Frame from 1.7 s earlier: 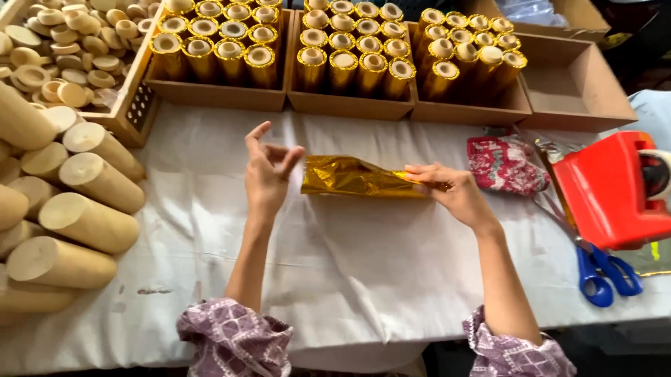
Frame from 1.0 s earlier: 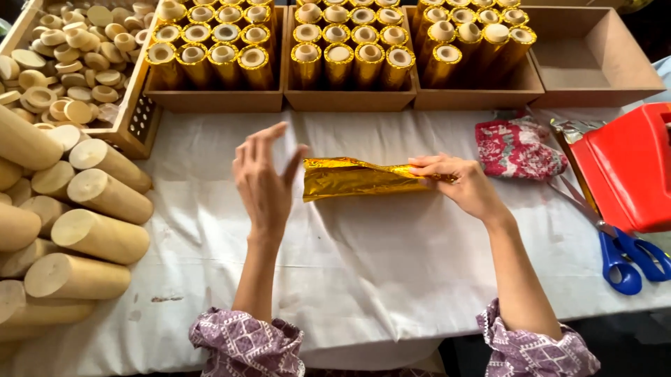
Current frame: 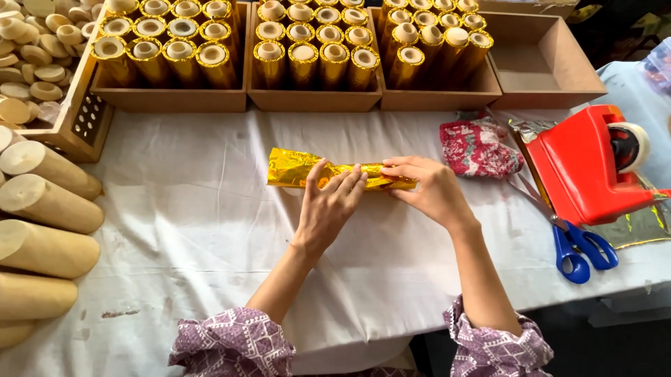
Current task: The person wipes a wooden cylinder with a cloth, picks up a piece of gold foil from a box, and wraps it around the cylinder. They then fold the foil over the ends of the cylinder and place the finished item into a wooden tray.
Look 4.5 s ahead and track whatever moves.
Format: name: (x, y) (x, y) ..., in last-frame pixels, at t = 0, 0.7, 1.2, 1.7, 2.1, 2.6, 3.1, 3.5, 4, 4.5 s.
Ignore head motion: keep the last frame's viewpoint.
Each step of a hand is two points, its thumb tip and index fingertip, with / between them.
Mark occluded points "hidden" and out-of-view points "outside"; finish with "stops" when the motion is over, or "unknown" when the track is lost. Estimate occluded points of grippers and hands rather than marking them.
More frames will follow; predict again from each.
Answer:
left hand: (348, 193)/(361, 173) (327, 186)/(337, 168) (269, 152)/(250, 147) (285, 179)/(276, 155) (366, 192)/(370, 165) (363, 186)/(365, 161) (369, 195)/(366, 161) (365, 193)/(368, 167) stops
right hand: (391, 190)/(385, 170) (392, 183)/(387, 167) (393, 185)/(391, 171) (397, 184)/(393, 167) (398, 185)/(392, 167) (396, 192)/(390, 167) (395, 187)/(389, 166) (409, 183)/(410, 164) (666, 197)/(667, 196) outside

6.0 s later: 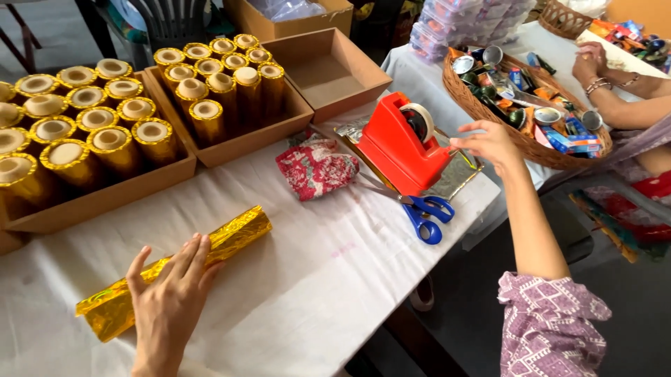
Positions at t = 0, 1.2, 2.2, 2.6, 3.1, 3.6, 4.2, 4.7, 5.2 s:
gold foil-wrapped cylinder: (178, 271) (179, 268) (181, 267) (178, 269) (182, 262) (181, 252) (183, 256) stops
left hand: (216, 264)/(201, 236) (213, 265)/(199, 237) (215, 261)/(197, 237) (213, 258)/(192, 236) (204, 258)/(196, 235) (200, 258)/(201, 231) (202, 259)/(201, 231) (204, 255)/(197, 230) (210, 258)/(196, 231)
right hand: (454, 144)/(452, 136) (452, 165)/(462, 160) (431, 177)/(433, 171) (234, 225)/(227, 216) (234, 224)/(248, 207) (234, 218)/(253, 218) (226, 222)/(249, 223) (222, 225)/(249, 229) (224, 227)/(256, 232)

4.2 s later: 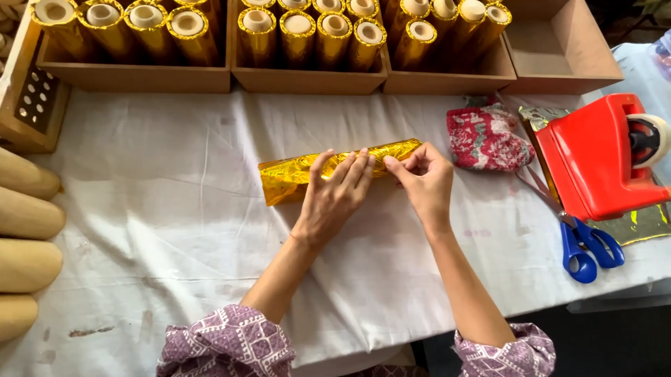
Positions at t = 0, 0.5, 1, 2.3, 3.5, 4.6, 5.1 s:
gold foil-wrapped cylinder: (341, 171) (338, 171) (338, 171) (339, 166) (428, 105) (398, 124) (399, 117)
left hand: (355, 180)/(368, 155) (359, 178)/(365, 153) (361, 183)/(365, 154) (358, 181)/(364, 153) (333, 156)/(344, 159) (351, 190)/(350, 159) (357, 152)/(364, 91)
right hand: (388, 157)/(408, 168) (385, 159)/(407, 174) (385, 162)/(409, 180) (367, 180)/(369, 143) (391, 168)/(402, 139) (375, 199)/(384, 155) (426, 178)/(440, 79)

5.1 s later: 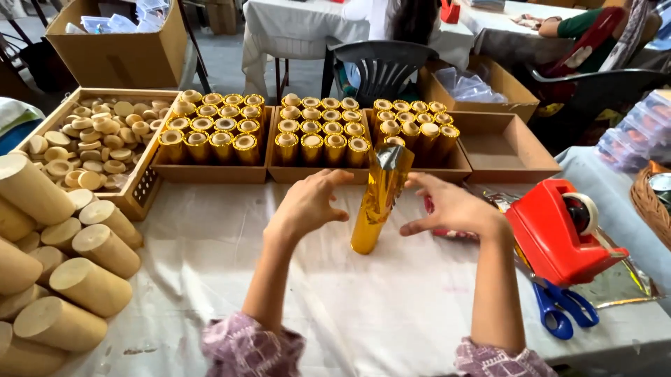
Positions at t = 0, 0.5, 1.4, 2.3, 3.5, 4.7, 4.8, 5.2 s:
gold foil-wrapped cylinder: (379, 201) (378, 213) (376, 214) (374, 225) (369, 237) stops
left hand: (350, 223)/(352, 185) (375, 229)/(372, 190) (365, 208)/(362, 174) (365, 216)/(360, 180) (369, 227)/(360, 202) (367, 226)/(357, 207) (366, 228)/(359, 210) (372, 227)/(366, 203)
right hand: (400, 240)/(405, 177) (387, 227)/(388, 197) (392, 223)/(392, 207) (389, 222)/(389, 208) (387, 225)/(384, 218) (381, 231)/(377, 225) (381, 228)/(378, 224) (379, 230)/(384, 220)

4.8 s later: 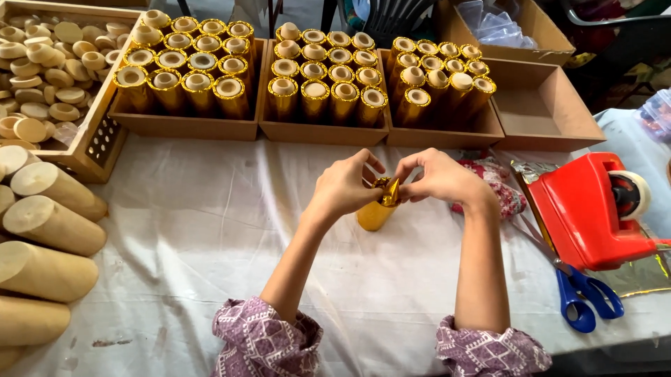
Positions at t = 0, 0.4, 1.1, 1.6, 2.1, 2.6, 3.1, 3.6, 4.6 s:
right hand: (399, 194)/(395, 189) (397, 196)/(402, 185) (394, 194)/(396, 184) (394, 194)/(397, 185) (404, 189)/(397, 184) (396, 188)/(394, 178) (388, 192)/(391, 183) (389, 191)/(392, 182) (391, 180)/(392, 179)

